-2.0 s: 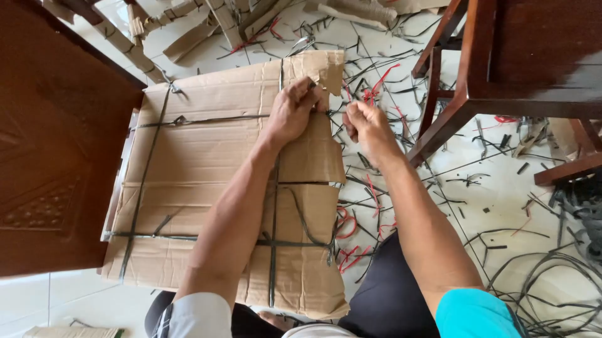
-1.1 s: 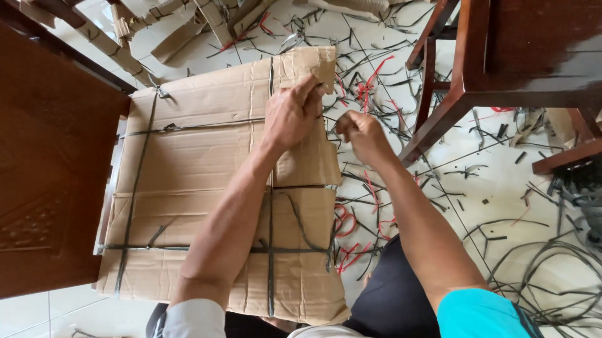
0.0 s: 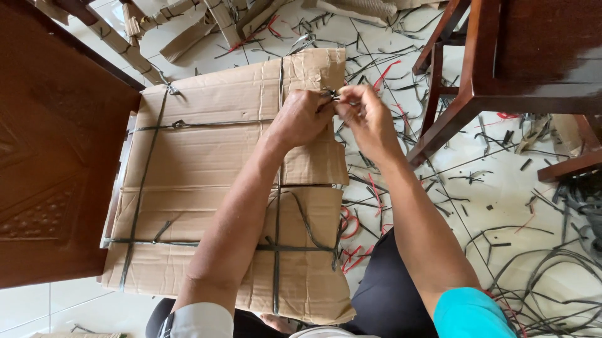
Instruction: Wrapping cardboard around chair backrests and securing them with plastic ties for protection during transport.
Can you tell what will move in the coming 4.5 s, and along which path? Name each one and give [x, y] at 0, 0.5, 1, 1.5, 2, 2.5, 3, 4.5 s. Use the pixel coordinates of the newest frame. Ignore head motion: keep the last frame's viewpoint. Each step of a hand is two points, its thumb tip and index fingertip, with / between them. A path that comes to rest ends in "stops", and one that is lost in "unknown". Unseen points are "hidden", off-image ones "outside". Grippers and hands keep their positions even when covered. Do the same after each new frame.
left hand: [334, 110]/[322, 116] [330, 105]/[328, 103] [328, 102]/[320, 85] [332, 108]/[324, 90] [329, 117]/[319, 91] [327, 114]/[337, 99] [329, 113]/[341, 103] [312, 118]/[307, 92]
right hand: [337, 104]/[341, 97] [350, 115]/[351, 116] [336, 112]/[338, 112] [350, 107]/[345, 109] [339, 119]/[338, 123] [335, 124]/[335, 108] [334, 109]/[329, 110] [339, 108]/[334, 105]

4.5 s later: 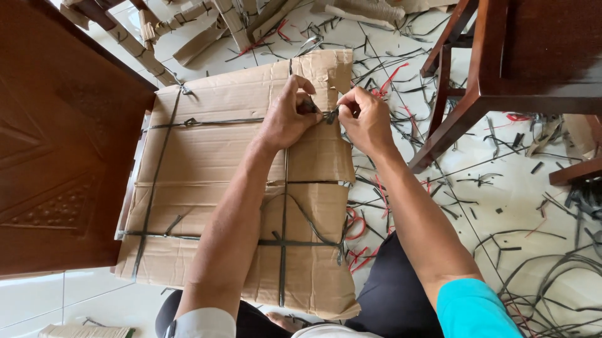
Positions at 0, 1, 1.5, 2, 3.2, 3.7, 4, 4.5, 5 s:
carved wooden chair with cardboard-wrapped seat: [186, 169] [186, 169] [189, 183] [180, 187] [140, 197] [112, 230] [107, 238] [141, 228] [134, 208]
black plastic tie: [254, 120] [253, 117] [228, 206] stops
left hand: [318, 118]/[313, 93] [318, 122]/[319, 112] [329, 230]/[316, 184] [336, 295]/[316, 251] [98, 337]/[94, 314] outside/[147, 318] outside/[144, 305] [208, 293]/[198, 263] [208, 303]/[194, 271]
right hand: [344, 109]/[339, 106] [348, 104]/[352, 106] [335, 135]/[350, 105] [310, 117]/[325, 82] [312, 172]/[324, 176] [276, 270]/[272, 207] [257, 270]/[240, 219] [234, 271]/[193, 264] [308, 204]/[336, 168]

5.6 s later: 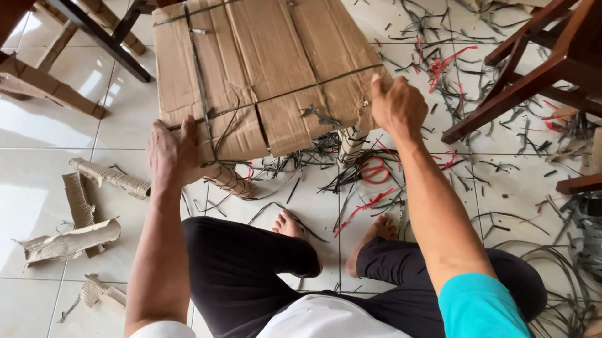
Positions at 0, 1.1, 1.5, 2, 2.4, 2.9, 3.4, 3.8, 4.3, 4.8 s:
carved wooden chair with cardboard-wrapped seat: [246, 38] [264, 61] [271, 80] [265, 60] [266, 75] [273, 80] [274, 110] [279, 116] [285, 61] [339, 122]
left hand: [189, 115]/[167, 125] [181, 128]/[169, 135] [178, 123]/[173, 130] [188, 129]/[180, 143] [176, 142]/[180, 144] [215, 131]/[205, 109] [229, 136]/[216, 113] [204, 144]/[194, 126] [198, 153]/[178, 136] [318, 165]/[325, 160]
right hand: [374, 81]/[390, 97] [392, 105]/[392, 124] [400, 92]/[398, 111] [403, 88]/[406, 104] [415, 95]/[414, 100] [394, 115]/[404, 95] [394, 127]/[399, 104] [401, 129]/[403, 110] [379, 155]/[378, 127] [410, 235]/[405, 225]

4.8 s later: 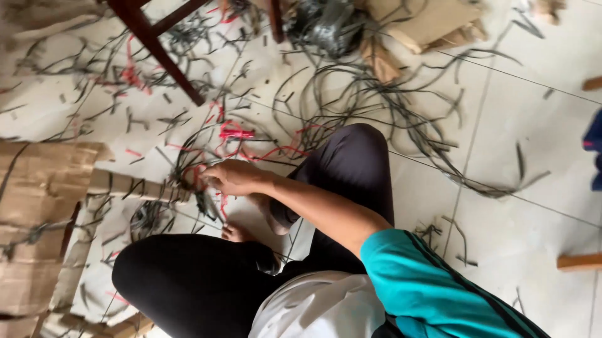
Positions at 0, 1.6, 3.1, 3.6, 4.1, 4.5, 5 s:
carved wooden chair with cardboard-wrapped seat: [24, 216] hidden outside stops
large torn cardboard sheet: [428, 19] [406, 11] hidden hidden hidden hidden hidden
left hand: [36, 264]/[38, 254] [223, 143]/[220, 141] unknown
right hand: [210, 182]/[203, 181] [407, 42]/[407, 46] outside outside outside unknown

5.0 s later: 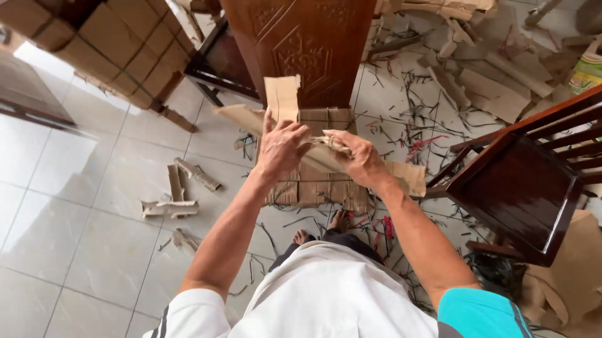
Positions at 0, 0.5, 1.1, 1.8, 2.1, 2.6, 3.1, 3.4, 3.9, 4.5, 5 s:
large torn cardboard sheet: [318, 155] [315, 137] [294, 131] [288, 150] [286, 146] [272, 160] [285, 110] [295, 96] [286, 104] [305, 154] [302, 156]
left hand: [312, 149]/[311, 136] [282, 121]/[278, 119] [230, 88]/[230, 79] [295, 161]/[303, 147] [298, 168]/[295, 160] [239, 138]/[221, 133] [230, 79]/[230, 75] [232, 50]/[232, 48] [223, 52]/[224, 50] [245, 148]/[243, 138] [306, 110]/[314, 119]
right hand: [331, 156]/[329, 137] [391, 151]/[397, 135] [366, 137]/[370, 141] [309, 169]/[316, 170] [320, 178]/[322, 183] [308, 192]/[318, 177] [346, 138]/[361, 115] [366, 109]/[377, 93] [345, 120]/[369, 101] [341, 117]/[351, 108] [334, 128]/[333, 121]

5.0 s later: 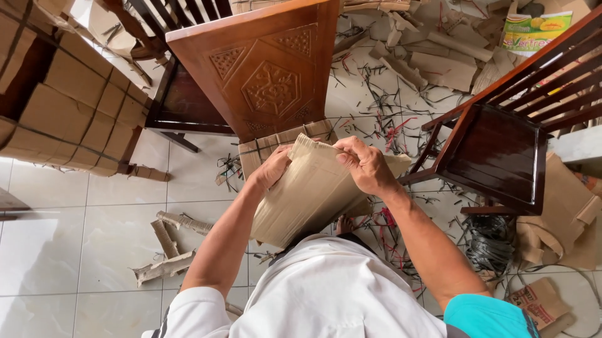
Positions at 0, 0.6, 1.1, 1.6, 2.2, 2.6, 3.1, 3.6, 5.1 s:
large torn cardboard sheet: [315, 192] [312, 180] [294, 179] [277, 154] [257, 129] [267, 124] [243, 100] [232, 63] [224, 57]
left hand: [308, 148]/[317, 154] [285, 121]/[264, 146] [260, 141]/[241, 127] [226, 142]/[220, 141] [191, 118]/[180, 118] [218, 156]/[207, 149] [171, 100]/[164, 105] [159, 73]/[150, 77] [160, 38]/[127, 21]
right hand: [338, 157]/[335, 150] [326, 160]/[329, 129] [303, 155]/[296, 118] [309, 130]/[306, 108] [302, 97]/[329, 84] [319, 93]/[327, 83] [317, 70]/[338, 56] [335, 8]/outside [251, 27]/outside

